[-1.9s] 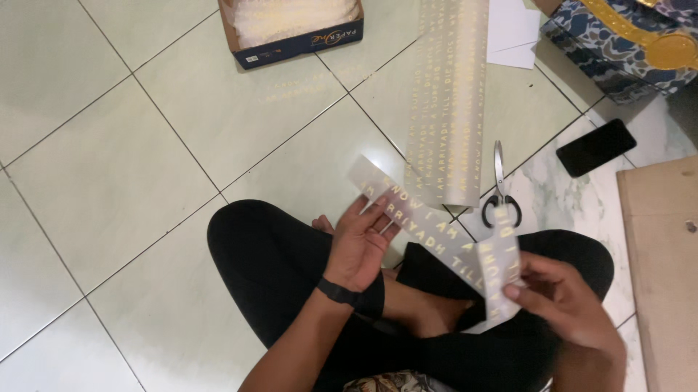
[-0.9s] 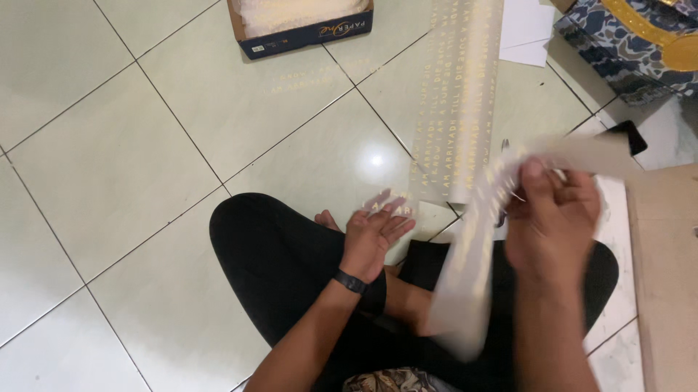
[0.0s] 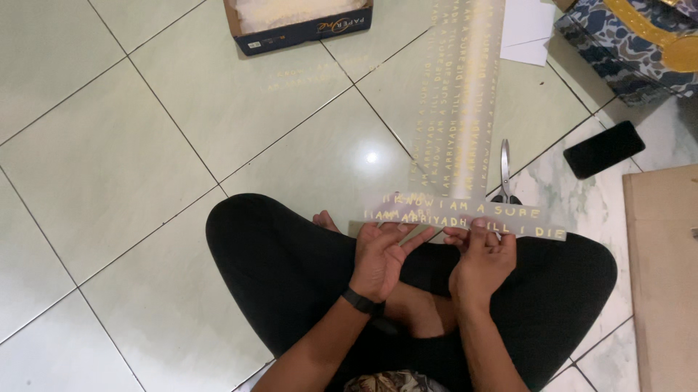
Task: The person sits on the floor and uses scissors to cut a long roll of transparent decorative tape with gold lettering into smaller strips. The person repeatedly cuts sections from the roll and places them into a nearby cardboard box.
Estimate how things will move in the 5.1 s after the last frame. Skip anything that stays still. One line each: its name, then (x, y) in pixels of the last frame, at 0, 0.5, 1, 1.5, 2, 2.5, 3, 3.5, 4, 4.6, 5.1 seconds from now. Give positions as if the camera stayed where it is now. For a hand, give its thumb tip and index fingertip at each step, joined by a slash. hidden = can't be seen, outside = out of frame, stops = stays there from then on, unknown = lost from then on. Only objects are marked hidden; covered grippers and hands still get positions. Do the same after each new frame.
clear tape strip with gold lettering: (453, 217) (384, 209) (387, 143) outside (396, 13) hidden hidden hidden hidden hidden hidden
clear tape strip with gold lettering: (469, 217) (393, 209) (398, 143) outside (404, 13) hidden hidden hidden hidden hidden hidden
black-handled scissors: (505, 183) (505, 183) (505, 183) (505, 183) (505, 183) (505, 183) (514, 179) (523, 182) (512, 178) (518, 170) (518, 170)
roll of clear tape with gold lettering: (471, 96) (471, 96) (471, 96) (471, 96) (471, 96) (471, 96) (471, 96) (492, 73) (491, 72) (499, 64) (502, 62)
left hand: (403, 231)/(397, 217) (386, 217)/(383, 214) (333, 160)/(328, 154) (366, 108)/(354, 104) (386, 117)/(380, 111) (377, 130)/(379, 126) (425, 202)/(420, 210) (415, 190)/(418, 192) stops
right hand: (480, 221)/(486, 222) (458, 208)/(419, 214) (436, 141)/(449, 154) outside (432, 16)/(443, 14) (500, 160)/(499, 150) (501, 202)/(514, 195) (503, 194)/(522, 185) (494, 191)/(506, 182) stops

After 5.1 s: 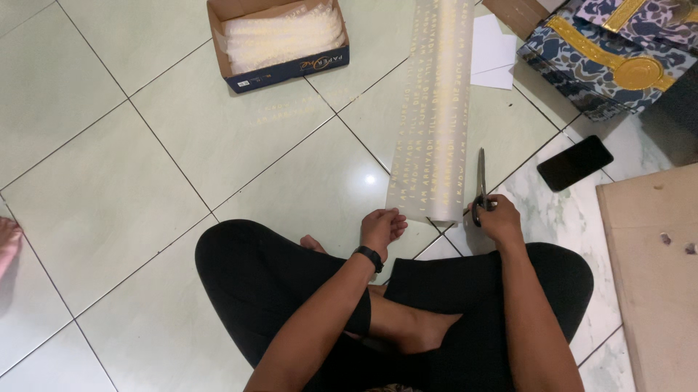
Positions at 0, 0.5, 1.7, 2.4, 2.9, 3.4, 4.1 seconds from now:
black-handled scissors: (481, 192) (481, 193) (454, 240) (403, 235) stops
roll of clear tape with gold lettering: (446, 103) (447, 103) (425, 105) (408, 108) (411, 106) (414, 103) (423, 103)
right hand: (475, 208)/(487, 199) (478, 207)/(488, 199) (465, 249)/(442, 248) (398, 235)/(391, 250) stops

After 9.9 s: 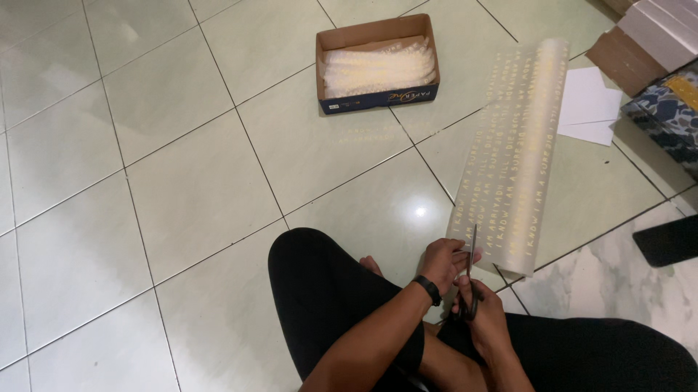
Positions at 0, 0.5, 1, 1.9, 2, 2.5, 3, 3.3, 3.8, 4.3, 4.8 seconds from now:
black-handled scissors: (470, 272) (471, 271) (470, 270) (470, 272) (471, 271) (472, 269) (470, 270) (472, 267) (476, 264) (476, 260) (477, 253)
right hand: (462, 274)/(450, 282) (464, 271)/(450, 281) (463, 272)/(451, 285) (463, 273)/(450, 285) (463, 273)/(450, 281) (464, 268)/(454, 281) (463, 271)/(454, 284) (465, 265)/(456, 278) (466, 263)/(458, 277) (469, 256)/(461, 274) (471, 250)/(463, 271)

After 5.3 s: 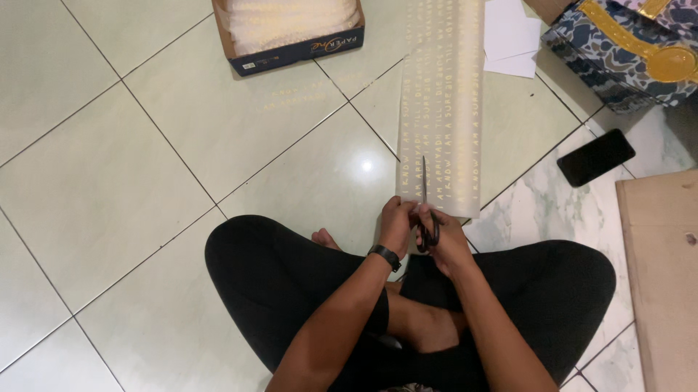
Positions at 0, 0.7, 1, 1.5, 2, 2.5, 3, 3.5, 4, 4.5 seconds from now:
black-handled scissors: (425, 204) (425, 197) (426, 194) (427, 191) (424, 186) (424, 185) (424, 183) (428, 182) stops
left hand: (414, 203)/(411, 207) (414, 201)/(412, 206) (415, 202)/(414, 205) (413, 202)/(410, 206) (416, 202)/(412, 202) (414, 201)/(413, 202) (413, 203)/(414, 199) (417, 206)/(418, 204) (415, 152)/(408, 153) (416, 155)/(408, 149)
right hand: (419, 199)/(414, 220) (419, 193)/(414, 212) (425, 188)/(419, 210) (426, 185)/(421, 208) (422, 181)/(417, 203) (420, 181)/(414, 203) (419, 178)/(414, 199) (426, 176)/(418, 195) (431, 180)/(424, 198) (430, 176)/(420, 193)

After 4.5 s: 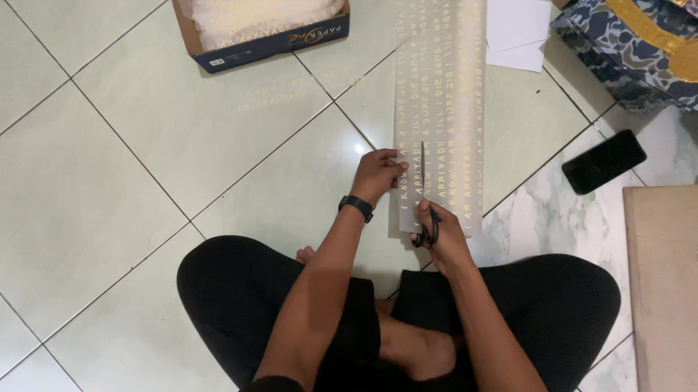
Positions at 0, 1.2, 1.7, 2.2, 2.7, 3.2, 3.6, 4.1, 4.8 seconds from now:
black-handled scissors: (423, 196) (426, 190) (426, 183) (426, 177) (425, 171) (425, 164) (427, 157) (428, 149) (427, 140)
left hand: (406, 165)/(398, 156) (407, 164)/(399, 151) (407, 165)/(394, 140) (408, 164)/(394, 138) (407, 163)/(394, 136) stops
right hand: (421, 194)/(411, 209) (422, 190)/(415, 199) (421, 183)/(417, 193) (420, 177)/(416, 188) (419, 168)/(415, 189) (419, 161)/(415, 184) (418, 152)/(413, 173) (421, 145)/(417, 168) (419, 134)/(419, 162)

